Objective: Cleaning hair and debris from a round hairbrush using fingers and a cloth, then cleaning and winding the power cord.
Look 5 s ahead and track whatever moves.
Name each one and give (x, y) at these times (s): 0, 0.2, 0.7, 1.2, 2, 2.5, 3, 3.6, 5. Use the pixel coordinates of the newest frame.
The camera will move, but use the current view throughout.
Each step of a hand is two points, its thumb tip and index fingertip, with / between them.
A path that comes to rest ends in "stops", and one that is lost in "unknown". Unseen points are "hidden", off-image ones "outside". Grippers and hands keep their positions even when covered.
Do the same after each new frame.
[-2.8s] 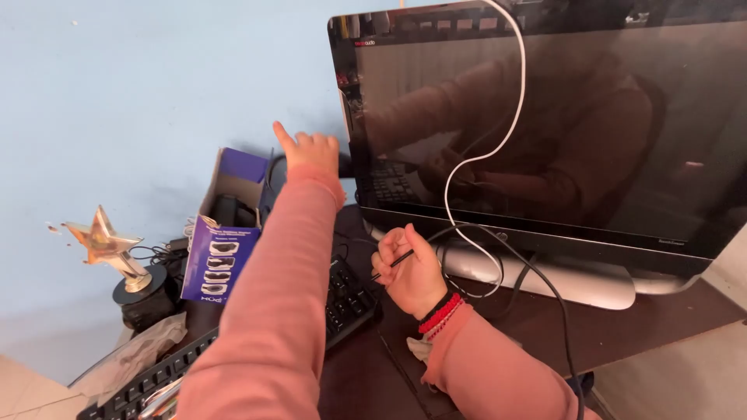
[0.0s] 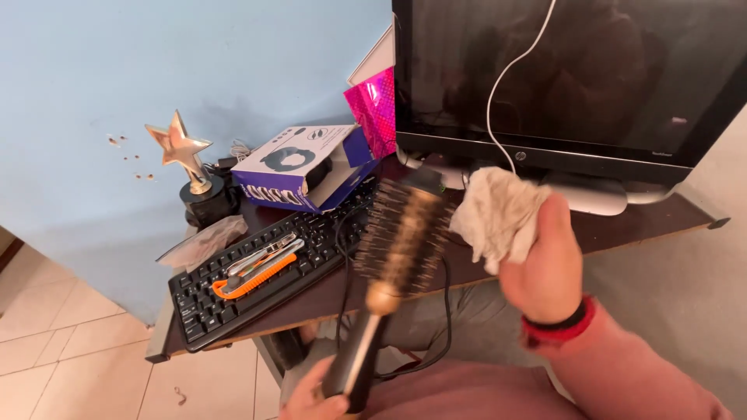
black and gold round hairbrush: (383, 292) (410, 288) (364, 289) (362, 292) (366, 293) (365, 295) stops
crumpled white cloth: (500, 216) (468, 224) (385, 228) (413, 257) (465, 231) stops
left hand: (354, 396)/(358, 355) (377, 380)/(369, 337) (385, 338)/(381, 332) (381, 342)/(376, 338) (385, 341)/(379, 334) (386, 341)/(375, 345) (386, 341)/(380, 338) (388, 344)/(384, 335) (385, 345)/(376, 345)
right hand: (557, 190)/(506, 236) (473, 225)/(464, 230) (397, 217)/(389, 215) (419, 244)/(416, 228) (408, 244)/(403, 233) (386, 261)/(387, 263) (388, 262)/(386, 259) (406, 281)/(412, 289) (390, 284)/(390, 272)

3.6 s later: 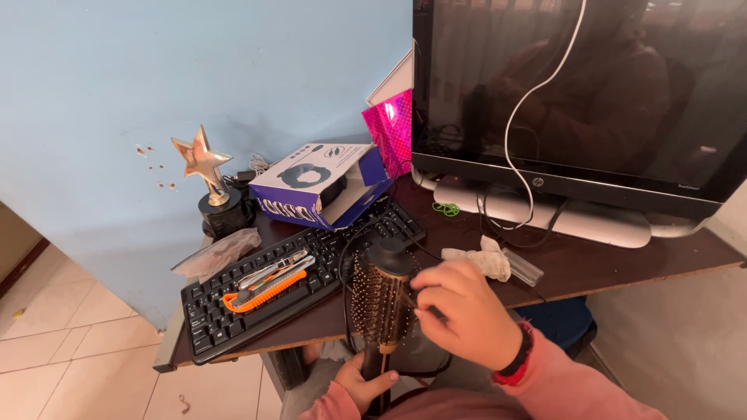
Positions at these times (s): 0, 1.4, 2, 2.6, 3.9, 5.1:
left hand: (396, 369)/(392, 359) (394, 370)/(384, 369) (393, 370)/(375, 374) (392, 369)/(376, 373) (397, 370)/(388, 361) (397, 371)/(387, 364)
right hand: (418, 307)/(424, 315) (401, 308)/(402, 296) (409, 323)/(406, 335) (397, 304)/(399, 310) (421, 355)/(435, 327) (406, 331)/(409, 331)

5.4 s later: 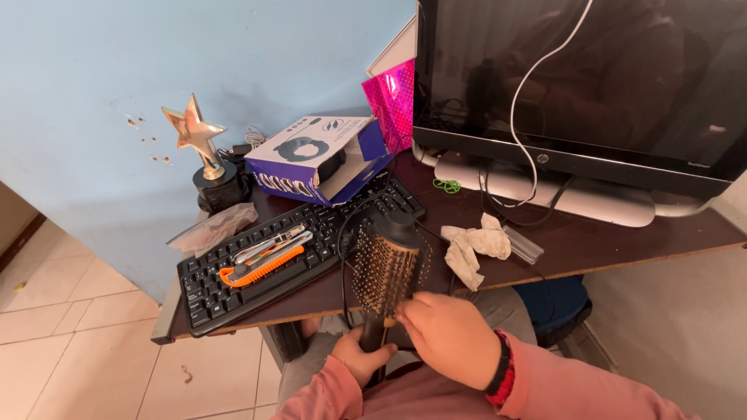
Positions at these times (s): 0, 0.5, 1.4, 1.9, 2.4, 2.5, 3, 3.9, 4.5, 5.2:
black and gold round hairbrush: (383, 289) (394, 295) (375, 290) (379, 292) (373, 290) (374, 290) (415, 290) (389, 308) (394, 308) (397, 313)
left hand: (394, 347)/(384, 337) (396, 351)/(386, 334) (394, 339)/(385, 322) (391, 342)/(382, 333) (390, 341)/(369, 332) (388, 340)/(364, 334) (383, 325)/(352, 286) (355, 285)/(352, 282) (339, 315)/(334, 310) (370, 292)/(366, 256)
right hand: (402, 318)/(408, 324) (406, 357)/(442, 367) (399, 359)/(427, 367) (508, 332)/(494, 356) (399, 413)/(410, 405) (387, 413)/(391, 409) (386, 376)/(393, 378) (405, 322)/(410, 270) (406, 309)/(410, 261) (407, 314)/(405, 268)

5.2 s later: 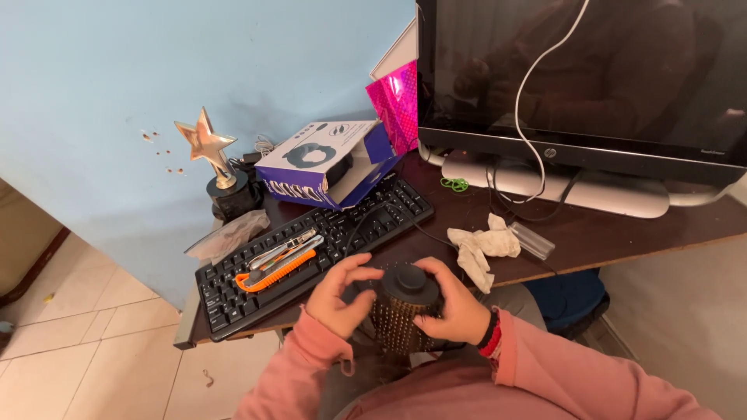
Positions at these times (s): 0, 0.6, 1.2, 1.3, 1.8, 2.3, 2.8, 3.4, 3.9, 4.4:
black and gold round hairbrush: (404, 313) (404, 316) (400, 324) (398, 327) (400, 322) (404, 322) (404, 320) (406, 324) (409, 323) (412, 320)
left hand: (376, 293)/(371, 257) (372, 301)/(366, 288) (352, 312)/(348, 319) (352, 312)/(348, 321) (342, 353)/(349, 373) (382, 325)/(383, 318) (377, 341)/(383, 348) (392, 337)/(385, 321) (381, 335)/(388, 328) (392, 324)/(399, 317)
right hand: (414, 314)/(411, 268) (416, 313)/(408, 270) (414, 327)/(393, 276) (413, 340)/(390, 284) (405, 320)/(393, 287) (408, 321)/(394, 286) stops

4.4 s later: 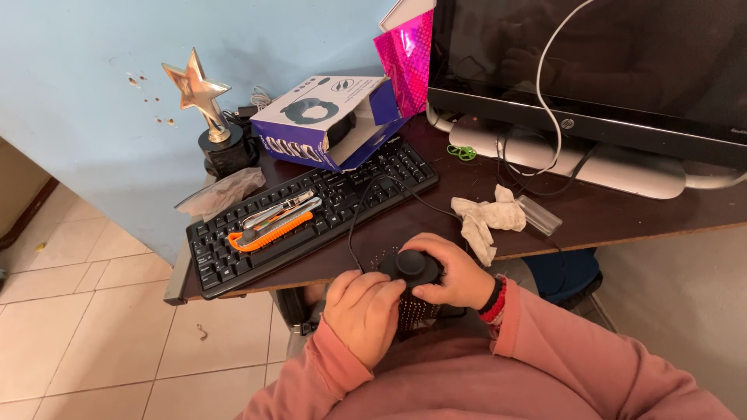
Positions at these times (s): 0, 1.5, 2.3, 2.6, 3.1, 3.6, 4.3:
left hand: (392, 293)/(401, 286) (382, 329)/(366, 344) (406, 310)/(382, 308) (392, 305)/(372, 329) (361, 354)/(328, 373) (388, 292)/(374, 291) (339, 293)/(347, 300)

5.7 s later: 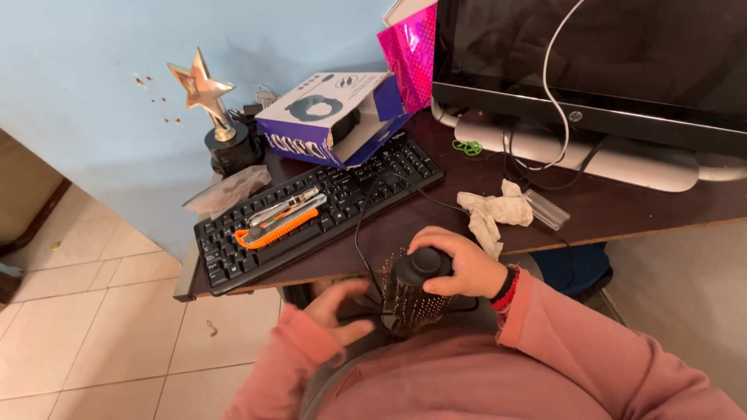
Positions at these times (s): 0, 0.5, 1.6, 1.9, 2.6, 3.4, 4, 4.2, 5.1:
black and gold round hairbrush: (417, 289) (420, 289) (415, 292) (413, 292) (414, 293) (413, 291) (387, 261) (366, 260) (386, 261)
left hand: (371, 329)/(364, 290) (393, 320)/(373, 324) (388, 310)/(380, 319) (360, 298)/(358, 302) (372, 294)/(369, 295) (388, 353)/(375, 364) (321, 396)/(339, 401) (299, 340)/(311, 363) (361, 284)/(357, 264)
right hand: (424, 286)/(409, 257) (426, 287)/(411, 257) (420, 291)/(405, 260) (419, 292)/(406, 260) (421, 290)/(408, 256) (414, 288)/(406, 256) (403, 218)/(409, 197) (367, 218)/(377, 181) (414, 249)/(409, 200)

